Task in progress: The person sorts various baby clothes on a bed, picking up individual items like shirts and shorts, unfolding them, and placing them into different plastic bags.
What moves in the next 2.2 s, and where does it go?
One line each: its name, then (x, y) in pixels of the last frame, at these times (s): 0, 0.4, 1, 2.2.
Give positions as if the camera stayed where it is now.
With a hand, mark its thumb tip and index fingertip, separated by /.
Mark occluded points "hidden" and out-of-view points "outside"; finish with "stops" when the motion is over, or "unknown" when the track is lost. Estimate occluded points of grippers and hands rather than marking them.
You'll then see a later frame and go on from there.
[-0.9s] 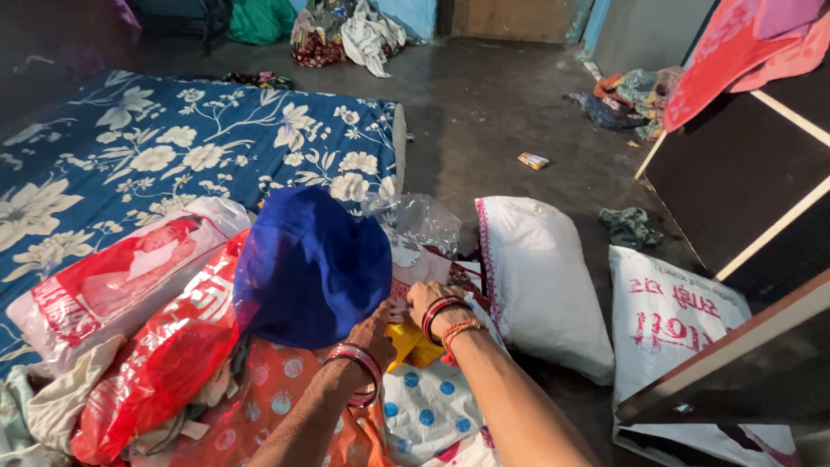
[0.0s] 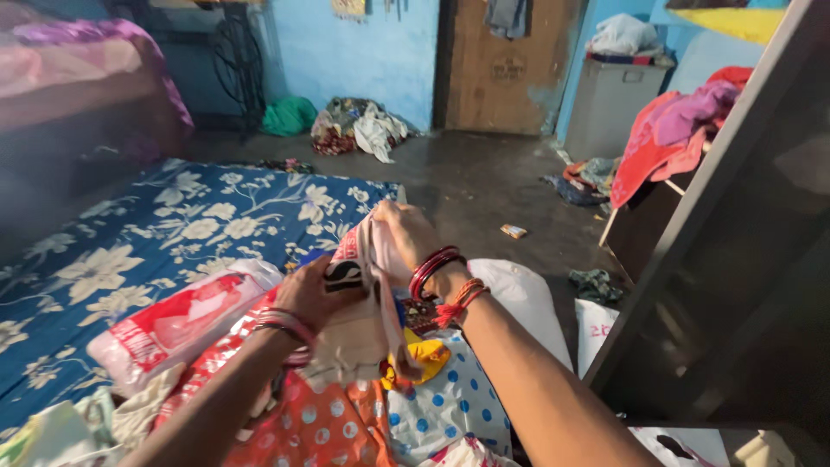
pale pink printed bag: (361, 305) (255, 371) (195, 406) (175, 430)
left hand: (363, 299)/(342, 272) (246, 365)/(185, 310) (155, 417)/(154, 408) outside/(153, 410)
right hand: (383, 210)/(377, 223) (243, 252)/(272, 260) (207, 314)/(229, 316) (179, 386)/(179, 385)

